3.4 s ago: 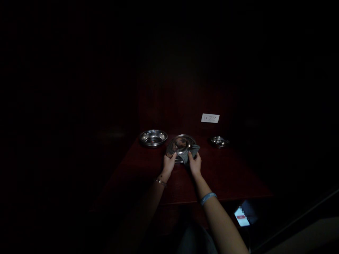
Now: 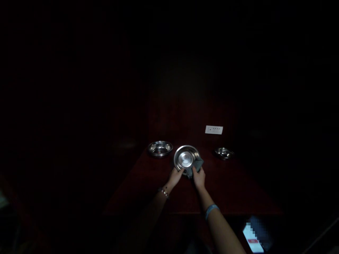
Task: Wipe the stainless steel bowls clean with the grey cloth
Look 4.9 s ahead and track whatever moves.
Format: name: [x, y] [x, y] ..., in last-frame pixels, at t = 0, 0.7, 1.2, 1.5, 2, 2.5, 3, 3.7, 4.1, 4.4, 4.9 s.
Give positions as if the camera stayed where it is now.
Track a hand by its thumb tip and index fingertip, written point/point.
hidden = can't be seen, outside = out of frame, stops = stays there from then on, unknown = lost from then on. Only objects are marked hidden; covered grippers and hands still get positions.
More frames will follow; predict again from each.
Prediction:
stainless steel bowl: [187, 159] [186, 168] [185, 171] stops
grey cloth: [195, 167] [192, 181] [193, 182] [193, 183] stops
right hand: [193, 166]/[194, 165] [193, 178]/[192, 178] [194, 180]/[193, 179] [193, 180]/[192, 180] [192, 181]/[191, 182] stops

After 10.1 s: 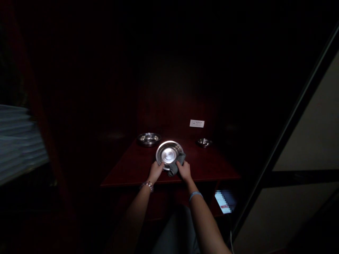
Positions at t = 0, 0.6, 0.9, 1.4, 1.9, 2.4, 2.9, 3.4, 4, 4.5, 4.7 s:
grey cloth: [177, 164] [177, 164] [177, 164] [177, 164] [177, 163] [177, 166] [177, 164] [180, 159] [181, 161] [183, 160] [183, 159]
right hand: [177, 161]/[176, 163] [177, 162]/[176, 164] [177, 161]/[176, 164] [177, 161]/[176, 164] [177, 161]/[176, 164] [177, 162]/[176, 164] [178, 162]/[177, 165] [181, 159]/[179, 163] [182, 159]/[181, 161] [186, 157]/[185, 158] [184, 158]/[184, 158]

